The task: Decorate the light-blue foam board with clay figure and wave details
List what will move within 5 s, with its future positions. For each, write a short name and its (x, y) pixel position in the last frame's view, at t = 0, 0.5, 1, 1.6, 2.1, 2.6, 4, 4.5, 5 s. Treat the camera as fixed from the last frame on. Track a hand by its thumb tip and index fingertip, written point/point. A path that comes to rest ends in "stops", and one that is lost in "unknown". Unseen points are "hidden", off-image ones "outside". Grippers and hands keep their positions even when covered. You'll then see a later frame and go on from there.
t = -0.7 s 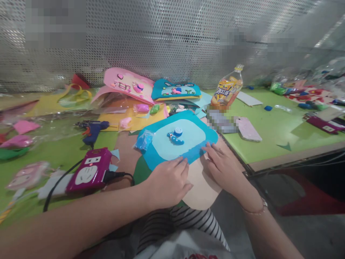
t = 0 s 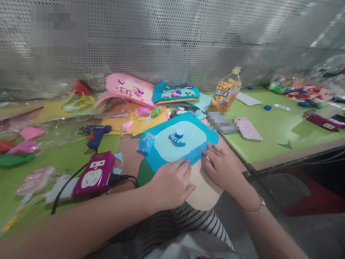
thin blue clay strip: (195, 153) (194, 153) (196, 152) (194, 152) (195, 152) (194, 152) (187, 159) (178, 160) (178, 160)
left hand: (195, 187)/(192, 167) (196, 188)/(192, 167) (195, 187)/(192, 167) (195, 186)/(192, 167) (195, 186)/(192, 167) (196, 187)/(192, 167) (196, 197)/(189, 175) (187, 188)/(175, 184) (178, 185)/(170, 160)

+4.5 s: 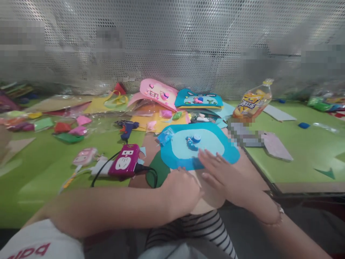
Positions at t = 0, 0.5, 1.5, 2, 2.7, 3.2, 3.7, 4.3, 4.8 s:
small plastic bag of blue clay: (165, 137) (165, 137) (171, 136) (168, 134) (187, 137) (188, 141) (188, 142) stops
left hand: (201, 191)/(189, 185) (193, 186)/(187, 161) (172, 140)/(172, 127) (166, 140)/(164, 133) (188, 141)/(184, 131) (192, 145)/(187, 137) (193, 147)/(187, 142) stops
right hand: (204, 178)/(195, 157) (207, 172)/(200, 155) (217, 172)/(208, 156) unknown

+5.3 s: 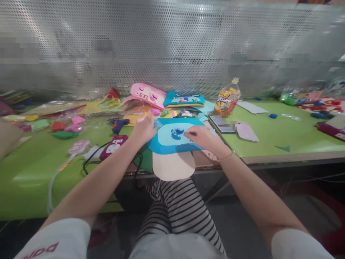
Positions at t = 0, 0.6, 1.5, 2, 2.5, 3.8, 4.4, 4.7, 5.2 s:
small plastic bag of blue clay: (157, 124) (155, 131) (150, 133) stops
thin blue clay strip: (177, 147) (174, 148) (190, 146) stops
left hand: (158, 127)/(154, 119) (158, 133)/(152, 128) (185, 156)/(188, 150) (184, 156)/(188, 147) (184, 156)/(187, 150) (186, 155)/(188, 147) (190, 157)/(194, 148) (189, 156)/(192, 147) (187, 154)/(188, 144)
right hand: (185, 134)/(189, 140) (180, 149)/(185, 151) (197, 145)/(193, 147) (200, 151)/(195, 144) (198, 157)/(195, 148) (194, 154)/(189, 148) (200, 152)/(194, 143) (198, 152)/(194, 145) (196, 154)/(191, 146)

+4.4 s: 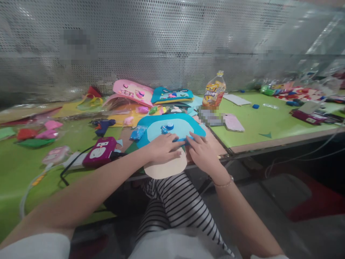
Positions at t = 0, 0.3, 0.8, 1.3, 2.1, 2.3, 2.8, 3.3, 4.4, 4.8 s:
right hand: (191, 147)/(185, 139) (190, 148)/(185, 141) (188, 150)/(183, 143) (188, 150)/(183, 143) (186, 151)/(182, 143) (186, 151)/(182, 145) (188, 150)/(183, 145) (187, 152)/(182, 144) (190, 147)/(187, 139) (188, 149)/(184, 143)

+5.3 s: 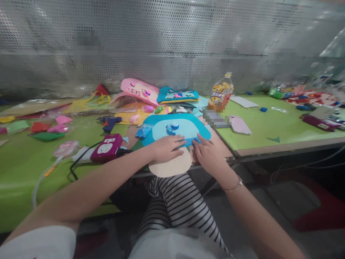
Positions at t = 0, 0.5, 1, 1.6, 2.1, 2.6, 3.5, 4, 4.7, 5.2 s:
thin blue clay strip: (188, 141) (189, 140) (189, 141) (181, 143) (176, 144) stops
left hand: (184, 153)/(187, 143) (186, 153)/(190, 142) (185, 149)/(188, 136) (176, 156)/(180, 140) (176, 156)/(180, 143) (175, 156)/(181, 141) (175, 157)/(178, 149) (174, 155)/(173, 150) (172, 153)/(175, 144) (171, 154)/(176, 146)
right hand: (196, 147)/(191, 144) (196, 147)/(192, 144) (195, 148)/(190, 145) (191, 154)/(183, 143) (179, 156)/(175, 152) (188, 148)/(179, 142) (182, 153)/(177, 147) (178, 156)/(178, 152) (183, 148)/(179, 143) (180, 150)/(174, 144)

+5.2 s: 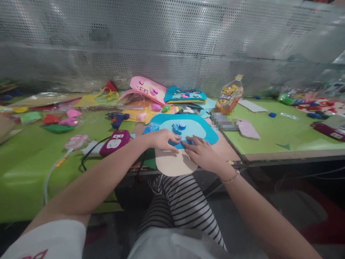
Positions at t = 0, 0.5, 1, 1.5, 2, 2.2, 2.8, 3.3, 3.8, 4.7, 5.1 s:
thin blue clay strip: (183, 142) (182, 143) (183, 144) (188, 141) (188, 142) (189, 142) (190, 143) (192, 142) (190, 141) stops
left hand: (177, 153)/(182, 145) (176, 153)/(182, 144) (176, 151)/(181, 146) (182, 157)/(187, 147) (183, 152)/(185, 146) (183, 153)/(184, 145) (183, 150)/(181, 145) (185, 155)/(191, 145) (183, 149)/(186, 145) (189, 147)/(183, 141) (189, 145)/(183, 140)
right hand: (187, 150)/(181, 144) (188, 150)/(181, 145) (191, 145)/(184, 137) (192, 146)/(188, 147) (197, 145)/(192, 142) (199, 146)/(194, 142) (200, 148)/(199, 145) (199, 147)/(196, 141) (198, 148)/(196, 139) (197, 149)/(194, 141) (197, 148)/(194, 141)

